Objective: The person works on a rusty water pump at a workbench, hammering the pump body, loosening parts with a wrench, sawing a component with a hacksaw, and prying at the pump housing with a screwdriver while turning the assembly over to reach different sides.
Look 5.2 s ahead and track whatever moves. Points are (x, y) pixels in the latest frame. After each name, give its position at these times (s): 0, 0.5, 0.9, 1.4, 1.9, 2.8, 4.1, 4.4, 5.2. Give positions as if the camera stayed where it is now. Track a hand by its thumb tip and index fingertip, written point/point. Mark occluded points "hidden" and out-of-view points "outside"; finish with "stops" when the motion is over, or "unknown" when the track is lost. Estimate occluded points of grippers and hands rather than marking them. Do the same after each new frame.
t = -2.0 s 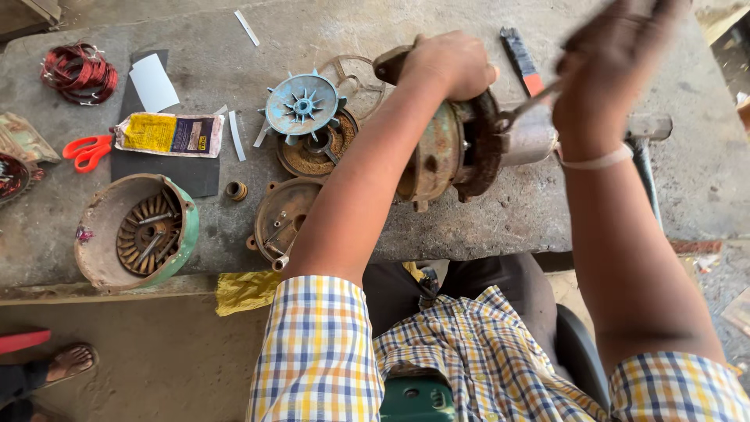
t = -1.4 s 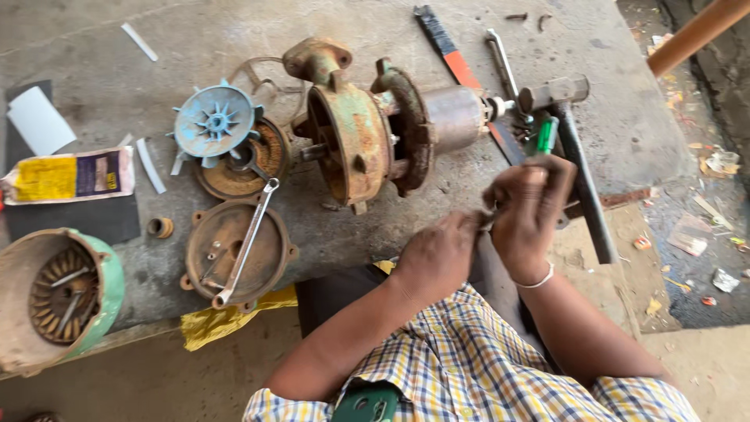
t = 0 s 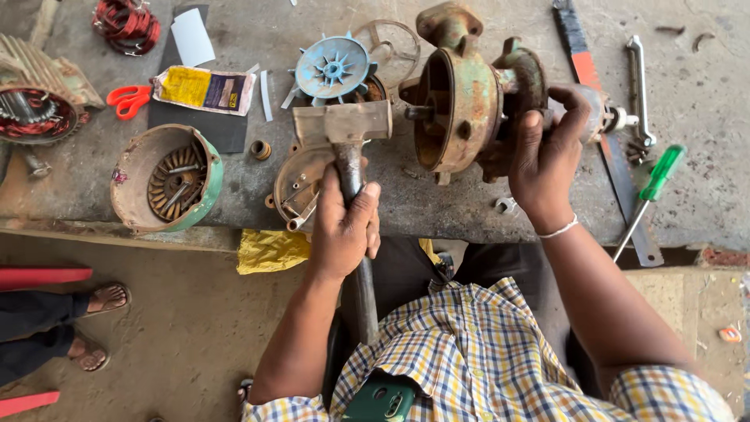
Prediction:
rusty water pump assembly: (498, 108) (499, 109) (498, 110) (497, 113) (497, 114) (503, 117) (508, 120) (507, 121) (513, 123)
metal-handled hammer: (350, 188) (350, 174) (381, 175) (374, 173) (378, 177) (409, 188) (421, 191) (304, 186) (421, 194)
left hand: (367, 186)/(362, 166) (372, 172)/(363, 158) (397, 183)/(385, 157) (385, 180)/(363, 149) (393, 179)/(379, 161) (419, 190)/(397, 164) (438, 199)/(421, 164) (344, 170)/(317, 153) (430, 194)/(414, 169)
right hand: (531, 112)/(556, 92) (536, 106)/(551, 91) (536, 111)/(545, 88) (541, 104)/(546, 90) (541, 103)/(547, 89) (545, 101)/(549, 87) (550, 97)/(548, 86) (545, 105)/(548, 90) (550, 105)/(555, 92)

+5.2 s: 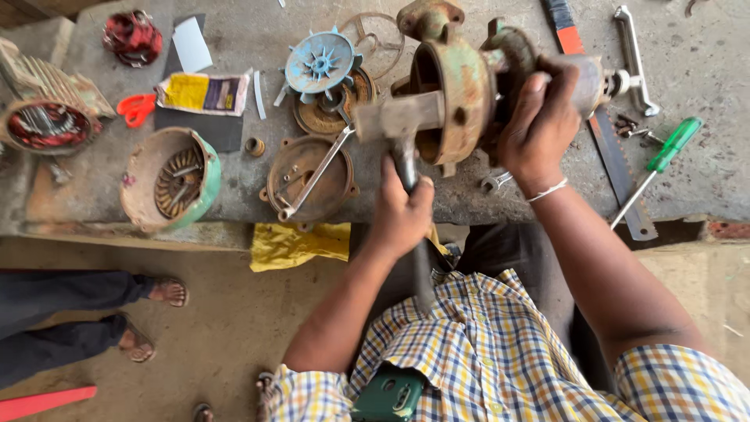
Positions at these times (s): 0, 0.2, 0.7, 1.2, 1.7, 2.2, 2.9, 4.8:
rusty water pump assembly: (497, 96) (494, 96) (507, 96) (500, 94) (492, 93) (500, 104) (502, 106) (497, 123)
metal-handled hammer: (405, 173) (392, 164) (436, 185) outside (739, 97) outside stops
small open-ended wrench: (502, 179) (502, 179) (502, 179) (502, 179) (502, 179) (510, 187) (568, 174) (498, 92)
left hand: (419, 175)/(404, 151) (409, 169)/(397, 145) (455, 197)/(438, 171) (438, 47)/(438, 35) (463, 40)/(460, 24) (448, 55)/(465, 42) outside (482, 51)/(485, 54)
right hand: (536, 75)/(542, 61) (536, 71)/(542, 58) (469, 276)/(481, 212) (713, 194)/(741, 186) (677, 172)/(686, 155) (547, 178)/(535, 156) (607, 152)/(627, 146) outside

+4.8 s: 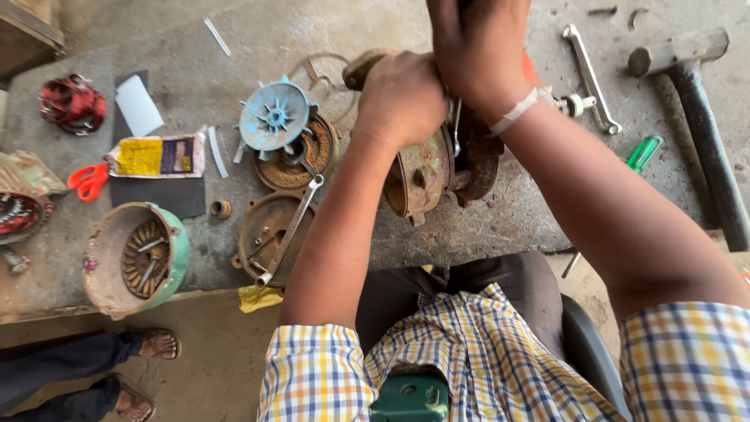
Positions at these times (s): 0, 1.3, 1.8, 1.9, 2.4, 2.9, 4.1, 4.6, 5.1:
small open-ended wrench: (456, 120) hidden hidden hidden (461, 124) (452, 185) hidden hidden (483, 130)
left hand: (432, 88)/(436, 89) (439, 83)/(459, 66) (443, 98)/(438, 111) (444, 101)/(440, 113) (430, 111)/(441, 102) (435, 86)/(484, 85) (492, 66)/(476, 76) (469, 89)/(471, 83) (450, 75)/(464, 73)
right hand: outside/(445, 3) (504, 67)/(479, 108) (436, 43)/(431, 48) (441, 42)/(439, 46) (447, 9)/(447, 30) (561, 225)/(517, 218) (490, 89)/(476, 121) unknown

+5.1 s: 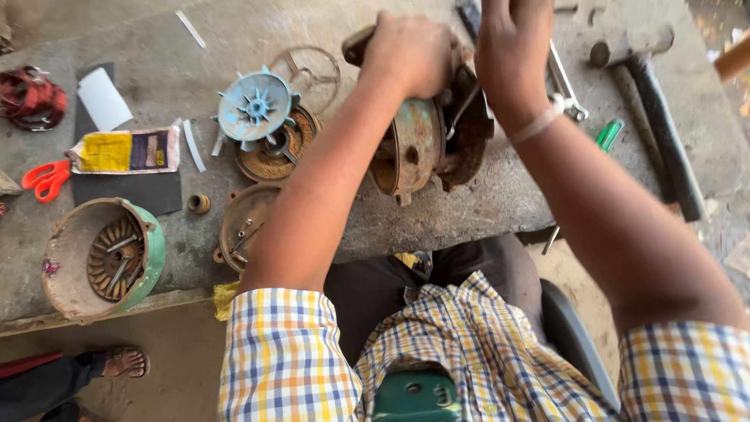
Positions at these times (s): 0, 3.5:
left hand: (428, 60)/(441, 58) (434, 45)/(429, 38)
right hand: outside/(490, 14) outside

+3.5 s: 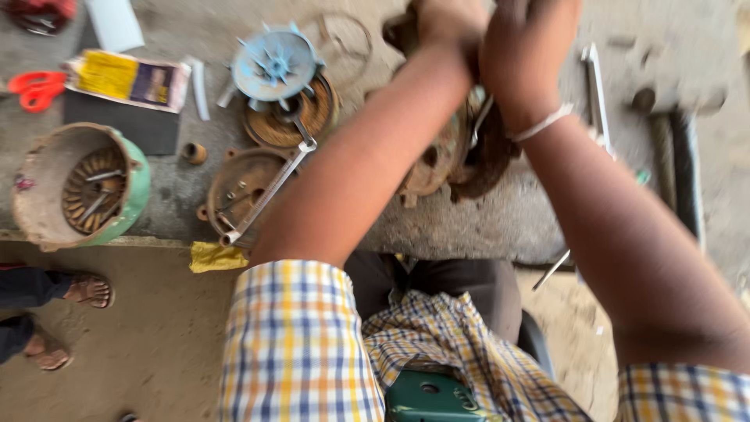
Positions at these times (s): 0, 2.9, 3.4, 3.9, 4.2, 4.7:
rusty water pump assembly: (459, 150) hidden hidden hidden (447, 178) (488, 217)

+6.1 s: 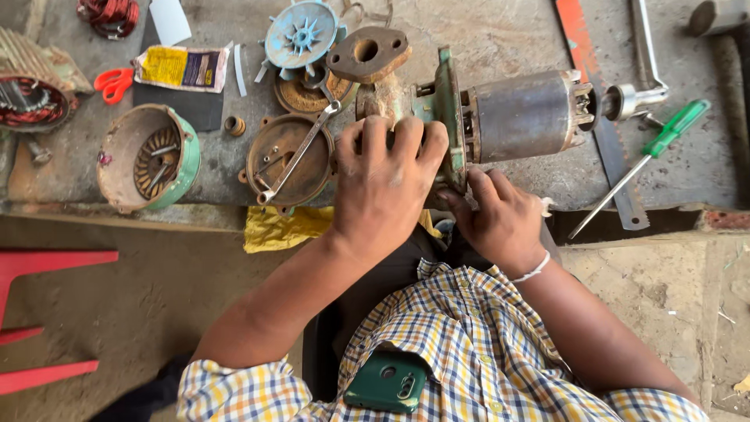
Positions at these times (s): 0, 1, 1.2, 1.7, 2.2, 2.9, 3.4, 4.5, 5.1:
small open-ended wrench: hidden hidden hidden hidden (515, 286) (458, 182) (439, 148) hidden (456, 168)
left hand: (423, 161)/(433, 125) (423, 135)/(449, 95) (421, 139)/(445, 95) (427, 142)/(454, 92) (439, 99)/(426, 87) (436, 91)/(440, 60) (423, 98)/(417, 55) (417, 120)/(411, 110) (427, 121)/(418, 124)
right hand: (446, 196)/(469, 174) (471, 251)/(489, 236) (474, 250)/(491, 235) (493, 248)/(508, 221) (517, 254)/(520, 259) (473, 208)/(474, 197) (456, 120)/(462, 100) (492, 84)/(475, 77) (501, 154)/(484, 141)

